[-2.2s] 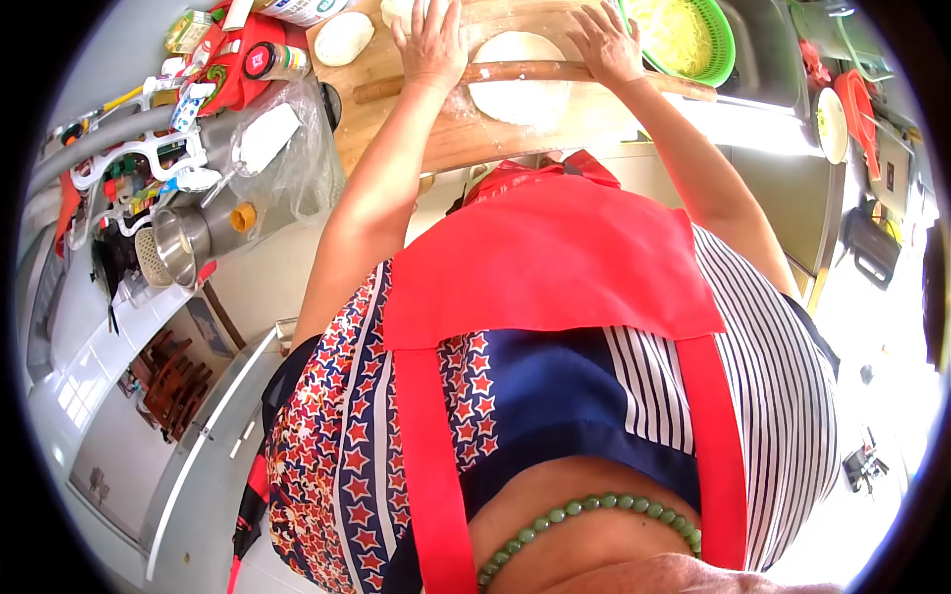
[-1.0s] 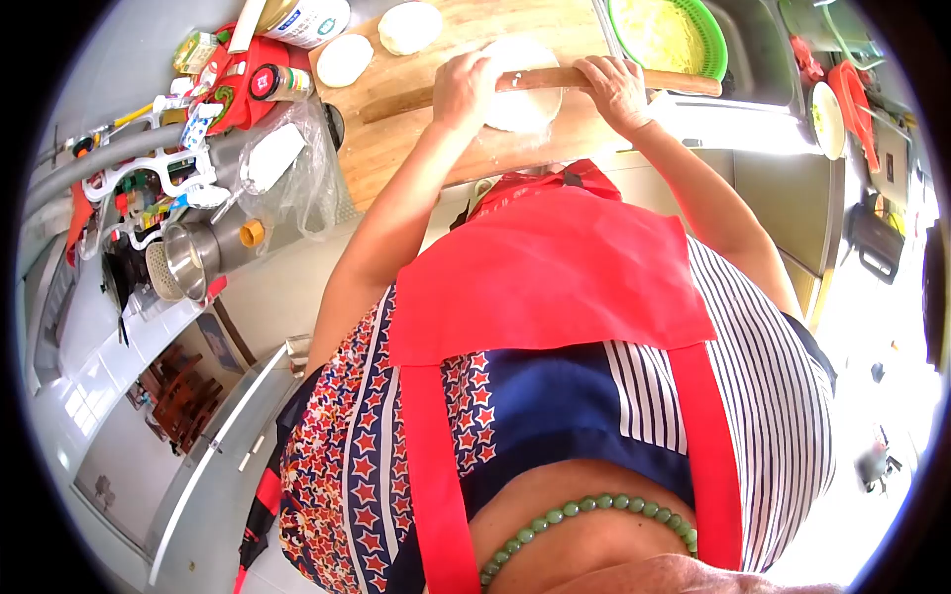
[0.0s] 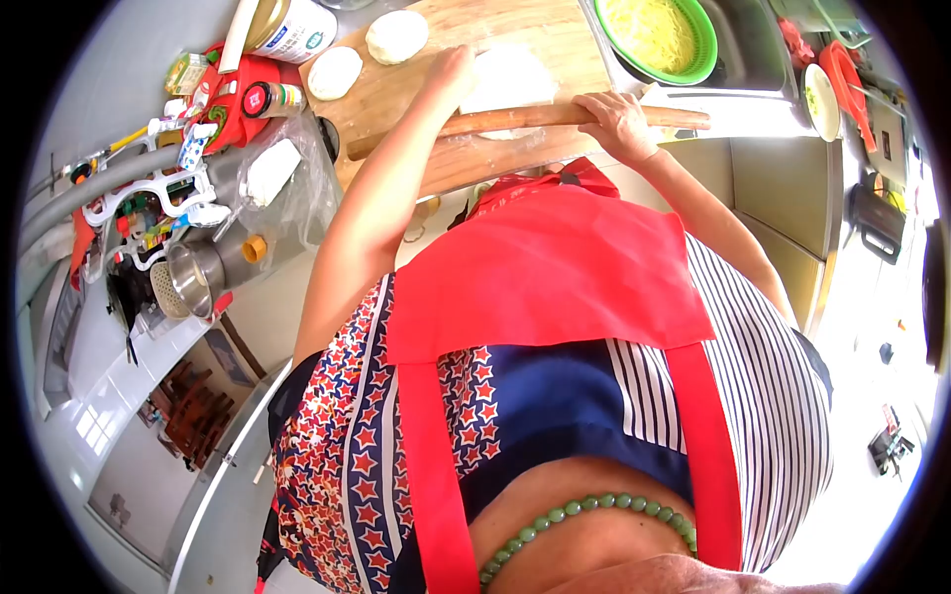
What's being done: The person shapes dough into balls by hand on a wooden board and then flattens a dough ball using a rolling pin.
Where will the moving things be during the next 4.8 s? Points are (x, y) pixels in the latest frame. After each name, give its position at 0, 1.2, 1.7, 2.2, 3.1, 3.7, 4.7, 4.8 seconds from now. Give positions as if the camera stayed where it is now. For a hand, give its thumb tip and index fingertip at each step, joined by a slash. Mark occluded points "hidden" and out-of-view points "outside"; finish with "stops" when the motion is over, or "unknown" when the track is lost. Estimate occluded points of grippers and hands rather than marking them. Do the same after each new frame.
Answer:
long wooden rolling pin: (532, 116) (518, 139) (517, 120) (514, 99) (514, 128) (502, 98) (484, 48) (484, 48)
flattened round dough sheet: (505, 89) (500, 92) (498, 103) (498, 103) (496, 117) (489, 104) stops
left hand: (480, 78)/(466, 63) (464, 108)/(476, 84) (466, 113)/(446, 79) (465, 115)/(438, 83) (464, 138)/(440, 139) (429, 83)/(401, 57) (409, 44)/(367, 27) (415, 48)/(377, 35)
right hand: (582, 125)/(578, 100) (566, 146)/(558, 121) (549, 106)/(551, 72) (544, 103)/(544, 68) (553, 126)/(544, 103) (533, 57)/(535, 27) (491, 8)/outside (491, 10)/outside

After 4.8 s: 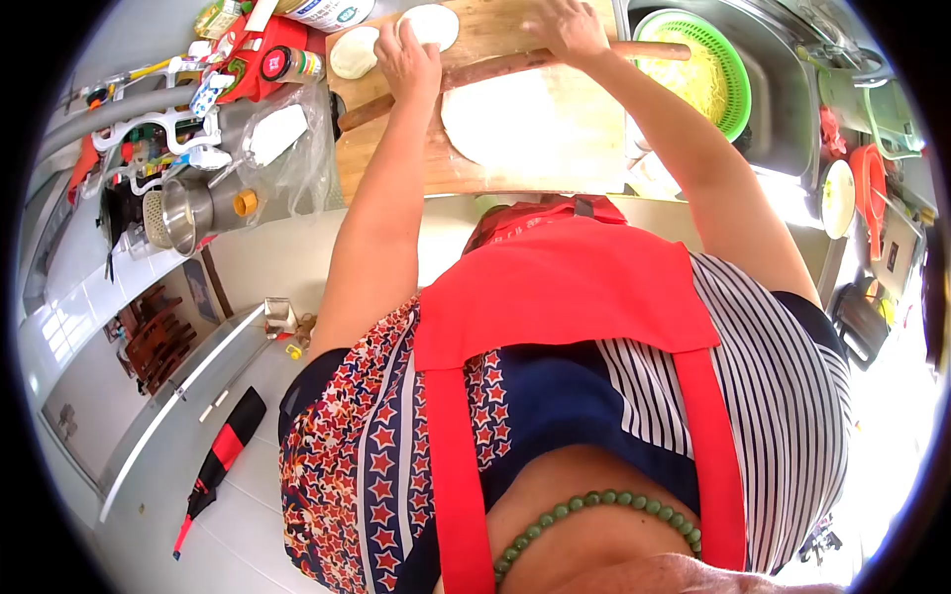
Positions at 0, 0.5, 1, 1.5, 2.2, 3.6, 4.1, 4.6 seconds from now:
long wooden rolling pin: (511, 64) (513, 146) (506, 146) (503, 104) (501, 74) (500, 110) (498, 73) (491, 146)
left hand: (442, 48)/(408, 26) (459, 135)/(441, 130) (447, 139)/(426, 108) (454, 111)/(416, 84) (460, 69)/(432, 48) (452, 117)/(418, 88) (430, 61)/(409, 43) (448, 111)/(442, 110)
right hand: (529, 27)/(535, 5) (551, 156)/(550, 130) (547, 131)/(563, 94) (542, 106)/(546, 75) (540, 73)/(538, 48) (541, 118)/(545, 85) (522, 61)/(524, 26) (541, 151)/(536, 129)

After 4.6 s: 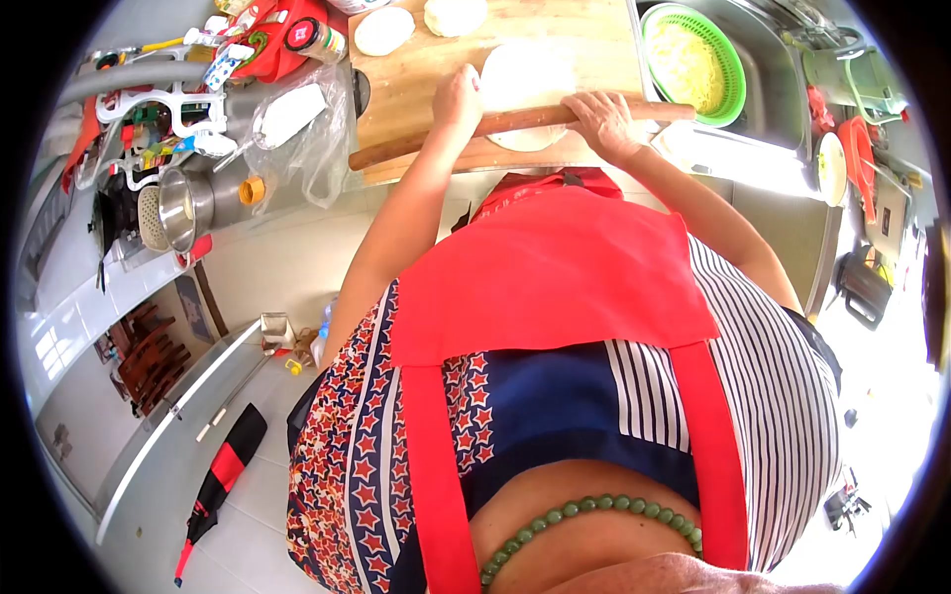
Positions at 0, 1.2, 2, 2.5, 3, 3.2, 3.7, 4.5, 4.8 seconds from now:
long wooden rolling pin: (522, 119) (508, 98) (504, 95) (589, 53) (618, 73) (617, 74) (623, 79) (611, 90) (612, 99)
left hand: (478, 86)/(472, 85) (399, 111)/(392, 113) (279, 115)/(279, 110) (516, 84)/(516, 71) (569, 136)/(565, 85) (545, 139)/(536, 85) (572, 123)/(568, 72) (504, 136)/(477, 89) (531, 186)/(528, 133)
right hand: (570, 124)/(566, 102) (551, 101)/(537, 78) (562, 117)/(558, 89) (623, 108)/(637, 86) (644, 125)/(659, 105) (647, 126)/(661, 106) (646, 122)/(659, 103) (627, 123)/(640, 102) (627, 135)/(641, 114)

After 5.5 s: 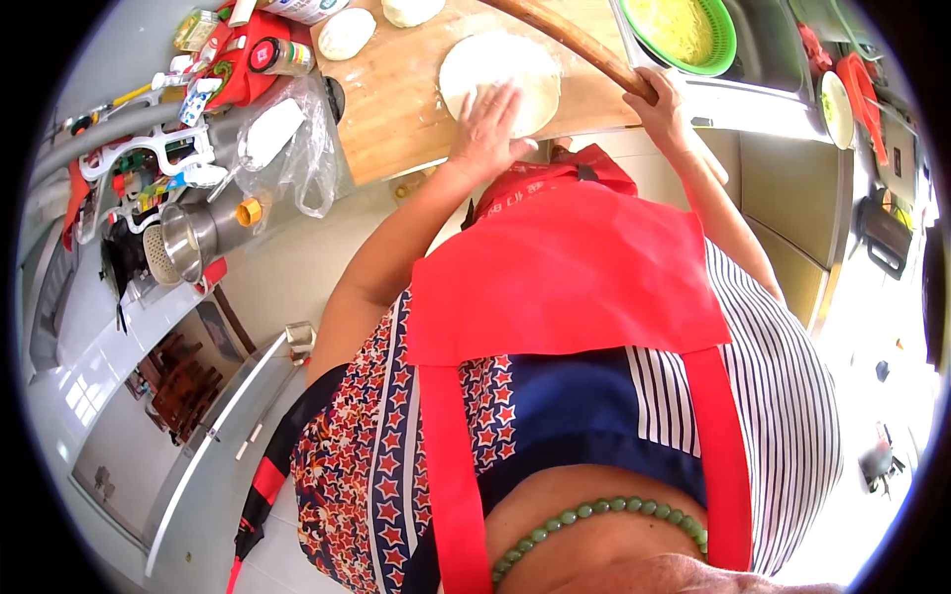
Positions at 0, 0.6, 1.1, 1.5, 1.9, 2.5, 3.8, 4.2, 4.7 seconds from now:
long wooden rolling pin: (597, 55) (602, 48) (605, 47) (607, 46) (606, 44) (581, 43) (540, 94) (547, 75) (550, 54)
flattened round dough sheet: (499, 85) (505, 86) (505, 89) (507, 90) (472, 78) (466, 74) (516, 71) stops
left hand: (531, 143)/(513, 86) (496, 76)/(466, 28) (527, 90)/(509, 39) (509, 56)/(505, 31) (448, 61)/(425, 37) (540, 100)/(523, 49) (476, 119)/(463, 94) (484, 72)/(448, 39) (483, 64)/(451, 40)
right hand: (626, 93)/(637, 71) (631, 85)/(639, 64) (633, 83)/(641, 60) (634, 81)/(642, 61) (635, 81)/(643, 60) (618, 81)/(626, 59) (578, 111)/(576, 87) (572, 66)/(580, 34) (581, 56)/(585, 25)

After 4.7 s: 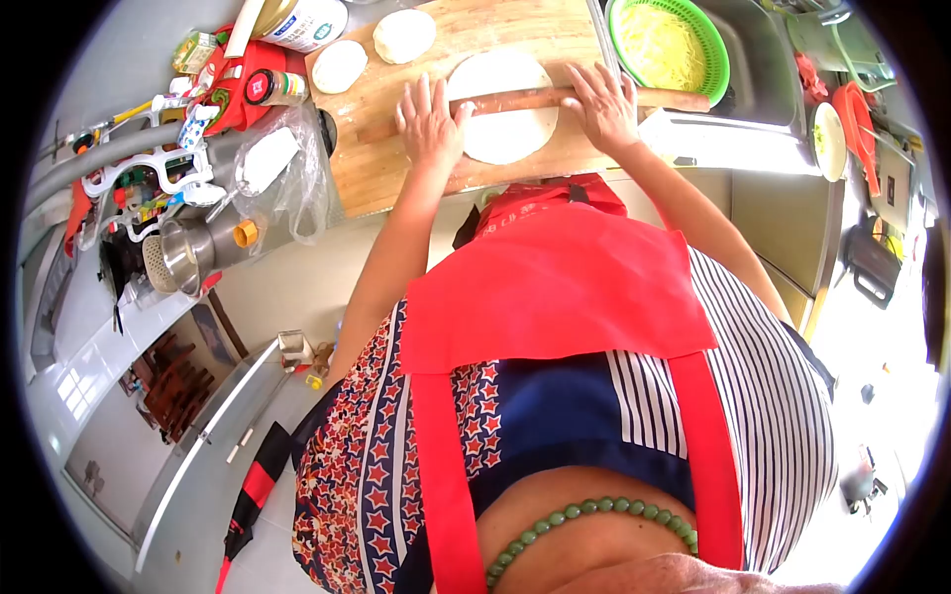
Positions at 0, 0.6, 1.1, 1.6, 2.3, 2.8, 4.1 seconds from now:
long wooden rolling pin: (533, 98) (530, 85) (509, 156) (504, 107) (496, 76) (506, 159) (493, 73)
flattened round dough sheet: (501, 107) (500, 103) (478, 116) (478, 116) (474, 98) (477, 130) (473, 105)
left hand: (468, 106)/(438, 81) (473, 83)/(455, 71) (435, 164)/(400, 138) (428, 114)/(391, 94) (441, 72)/(418, 80) (429, 180)/(398, 157) (424, 86)/(402, 86)
right hand: (565, 100)/(571, 67) (570, 87)/(567, 62) (548, 159)/(554, 124) (535, 109)/(540, 75) (537, 76)/(532, 49) (562, 166)/(558, 135) (534, 73)/(531, 46)

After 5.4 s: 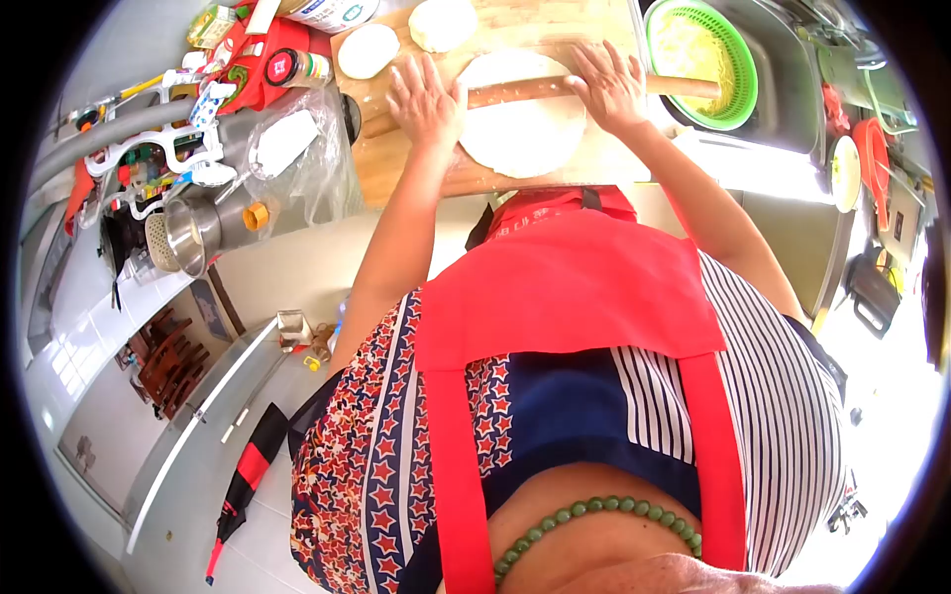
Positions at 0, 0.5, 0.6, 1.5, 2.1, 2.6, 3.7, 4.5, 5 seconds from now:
long wooden rolling pin: (541, 88) (541, 66) (546, 73) (520, 140) (520, 102) (517, 71) (506, 119) (493, 59) (508, 150)
left hand: (459, 83)/(424, 56) (459, 72)/(434, 61) (470, 79)/(444, 72) (472, 141)/(437, 107) (465, 99)/(430, 69) (461, 67)/(440, 51) (459, 102)/(430, 67) (437, 49)/(420, 36) (463, 83)/(456, 82)
right hand: (569, 80)/(577, 46) (577, 63)/(574, 33) (592, 77)/(587, 51) (561, 125)/(573, 87) (567, 91)/(578, 58) (560, 62)/(556, 32) (551, 75)/(565, 39) (537, 36)/(539, 2) (572, 159)/(574, 136)

